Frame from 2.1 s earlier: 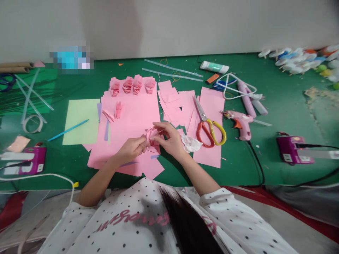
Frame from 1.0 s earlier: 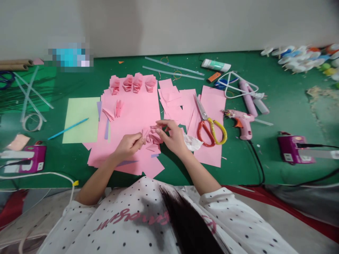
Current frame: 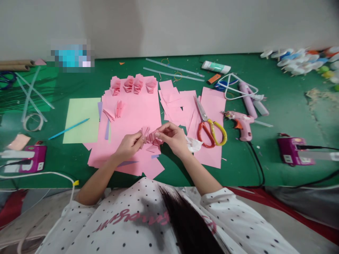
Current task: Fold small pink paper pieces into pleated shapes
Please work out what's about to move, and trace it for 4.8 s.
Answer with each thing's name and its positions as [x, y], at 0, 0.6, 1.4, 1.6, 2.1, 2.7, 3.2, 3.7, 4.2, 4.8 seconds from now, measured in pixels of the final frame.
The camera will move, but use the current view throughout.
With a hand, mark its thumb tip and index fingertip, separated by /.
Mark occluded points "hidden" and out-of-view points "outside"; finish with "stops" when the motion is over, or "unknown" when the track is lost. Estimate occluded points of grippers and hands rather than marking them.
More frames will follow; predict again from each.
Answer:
bunch of folded pink paper petals: [145, 133] [150, 138] [148, 136] [149, 135] [149, 136] [148, 137] [146, 133] [149, 135] [149, 136] [150, 138]
left hand: [145, 137]/[143, 145] [150, 144]/[146, 153] [149, 140]/[148, 138] [149, 138]/[147, 133] [148, 141]/[147, 136] [148, 141]/[148, 137] [143, 136]/[144, 131] [146, 139]/[146, 134] [148, 140]/[148, 137] [149, 143]/[150, 140]
right hand: [155, 134]/[159, 131] [153, 133]/[156, 133] [152, 136]/[151, 132] [151, 136]/[151, 133] [152, 136]/[152, 133] [152, 135]/[152, 133] [149, 141]/[150, 137] [155, 133]/[154, 133] [152, 135]/[156, 134] [150, 138]/[153, 137]

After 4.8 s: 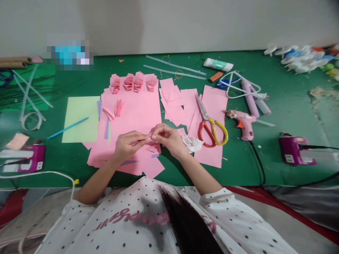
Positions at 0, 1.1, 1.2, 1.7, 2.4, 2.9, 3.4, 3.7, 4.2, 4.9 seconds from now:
folded pink paper petal: hidden [164, 144] [164, 145] [166, 144] [163, 133] [160, 131] [153, 135] hidden hidden hidden
left hand: [149, 142]/[150, 139] [144, 137]/[145, 133] [143, 136]/[145, 132] [144, 137]/[146, 131] [144, 136]/[145, 132] [144, 137]/[146, 132] [148, 140]/[148, 137] [148, 141]/[150, 137] [148, 141]/[149, 137] [142, 135]/[144, 131]
right hand: [150, 137]/[153, 137] [158, 134]/[162, 130] [160, 140]/[163, 135] [164, 146]/[166, 148] [170, 128]/[163, 125] [163, 128]/[165, 123] [152, 134]/[155, 131] [150, 136]/[153, 133] [150, 138]/[150, 134] [152, 154]/[151, 149]

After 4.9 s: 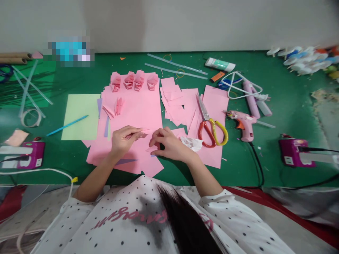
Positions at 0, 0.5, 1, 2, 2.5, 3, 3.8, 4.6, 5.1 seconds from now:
bunch of folded pink paper petals: [146, 132] [148, 133] [150, 135] [149, 135] [147, 139] [147, 143] [145, 144] [146, 142] [145, 139]
folded pink paper petal: [152, 149] [154, 141] [152, 136] hidden hidden hidden hidden hidden hidden
left hand: [142, 134]/[143, 130] [145, 136]/[146, 133] [147, 140]/[148, 136] [148, 140]/[148, 133] [147, 139]/[148, 140] [147, 143]/[146, 145] [148, 143]/[142, 149] [150, 145]/[139, 149] [147, 139]/[138, 145]
right hand: [151, 153]/[151, 148] [151, 145]/[154, 139] [154, 134]/[156, 132] [150, 137]/[152, 134] [150, 139]/[150, 137] [149, 143]/[149, 145] [145, 143]/[146, 146] [146, 140]/[150, 144] [146, 140]/[149, 145]

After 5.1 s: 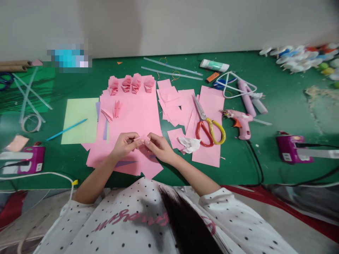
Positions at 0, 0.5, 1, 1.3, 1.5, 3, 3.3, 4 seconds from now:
left hand: [146, 141]/[137, 147] [148, 141]/[139, 147] [145, 143]/[134, 155] [146, 146]/[136, 157] [147, 146]/[139, 158] [150, 144]/[145, 152] [149, 144]/[143, 152] [145, 137]/[141, 144]
right hand: [144, 141]/[148, 147] [147, 141]/[152, 148] [147, 142]/[152, 148] [147, 144]/[152, 148] [146, 144]/[151, 148] [149, 140]/[153, 148] [147, 142]/[151, 148] [147, 138]/[152, 141]

